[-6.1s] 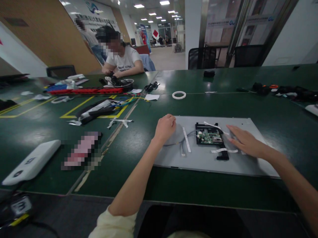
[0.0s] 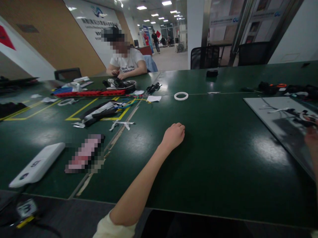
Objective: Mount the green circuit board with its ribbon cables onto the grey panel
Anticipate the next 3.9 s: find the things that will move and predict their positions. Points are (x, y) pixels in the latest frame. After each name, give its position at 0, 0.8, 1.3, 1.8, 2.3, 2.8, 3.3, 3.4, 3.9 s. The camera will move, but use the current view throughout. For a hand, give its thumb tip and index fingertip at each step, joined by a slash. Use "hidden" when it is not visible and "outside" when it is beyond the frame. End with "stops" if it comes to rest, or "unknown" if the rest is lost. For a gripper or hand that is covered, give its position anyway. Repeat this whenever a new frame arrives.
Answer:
green circuit board on black bracket: hidden (242, 115) (218, 128) (218, 128) (218, 128) (218, 128) (218, 127) (218, 127) (214, 124)
left hand: (184, 131)/(185, 133) (183, 129)/(185, 129) (184, 121)/(187, 123) (190, 130)/(189, 129) (190, 127)/(188, 128) (190, 128)/(189, 128) (190, 131)/(190, 125) (189, 128)/(186, 118) (202, 128)/(209, 132)

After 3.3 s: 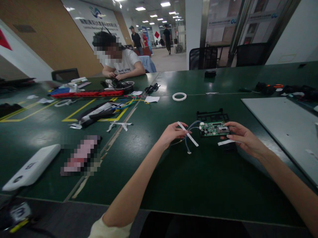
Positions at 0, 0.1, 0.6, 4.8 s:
green circuit board on black bracket: (215, 128) (214, 127) (210, 125) (200, 130)
left hand: (188, 132)/(187, 126) (186, 128)/(184, 119) (199, 129)/(206, 133) (192, 129)/(198, 129)
right hand: (229, 137)/(225, 125) (228, 136)/(225, 124) (222, 135)/(222, 124) unknown

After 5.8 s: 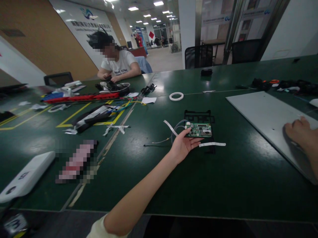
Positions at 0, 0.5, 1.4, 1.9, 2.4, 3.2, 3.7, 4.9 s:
green circuit board on black bracket: (199, 130) (196, 127) (192, 125) (194, 126) (194, 127) (200, 131) (206, 136) (207, 140)
grey panel: (281, 126) (255, 131) (242, 135) (242, 136) (241, 136) (219, 149) (218, 151) (215, 150)
white ribbon cable: hidden (271, 107) (301, 109) (294, 108) (288, 106) (247, 103) (244, 103) (250, 107)
left hand: (191, 129)/(197, 129) (188, 127)/(194, 126) (185, 125)/(190, 123) (186, 126)/(192, 125) (187, 127)/(192, 125) (192, 129)/(197, 130) (197, 133)/(204, 136) (201, 141)/(199, 140)
right hand: (288, 124)/(296, 119) (251, 126)/(254, 118) (277, 118)/(277, 117) unknown

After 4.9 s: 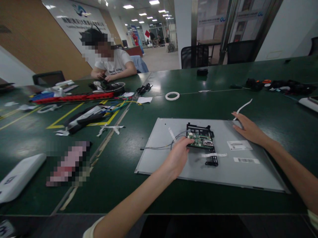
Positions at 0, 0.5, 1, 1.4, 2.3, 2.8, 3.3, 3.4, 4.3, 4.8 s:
white ribbon cable: (242, 107) (244, 107) (247, 106) (243, 104) (238, 103) (241, 103) (236, 106) stops
left hand: (194, 141)/(193, 140) (180, 131)/(177, 122) (172, 126)/(171, 119) (188, 135)/(188, 125) (177, 125)/(177, 118) (182, 130)/(178, 118) (192, 150)/(194, 125) stops
right hand: (235, 126)/(232, 114) (235, 126)/(234, 112) (234, 124)/(235, 110) (232, 123)/(232, 108) (229, 123)/(229, 108) (234, 124)/(232, 109) (232, 128)/(229, 113) stops

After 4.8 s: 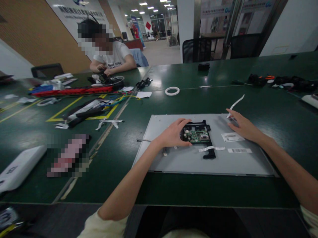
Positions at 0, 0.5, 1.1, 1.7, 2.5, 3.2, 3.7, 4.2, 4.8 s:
white ribbon cable: (235, 104) (236, 102) (220, 117) (210, 126) (206, 125) stops
left hand: (191, 146)/(193, 121) (191, 147)/(192, 119) (190, 134)/(195, 125) (202, 117)/(202, 118) (197, 116)/(199, 116) (196, 117)/(197, 116) stops
right hand: (229, 124)/(227, 110) (231, 123)/(225, 114) (225, 124)/(219, 119) (217, 131)/(212, 121) (213, 128)/(214, 125) (213, 129)/(212, 127) (213, 130)/(211, 129) stops

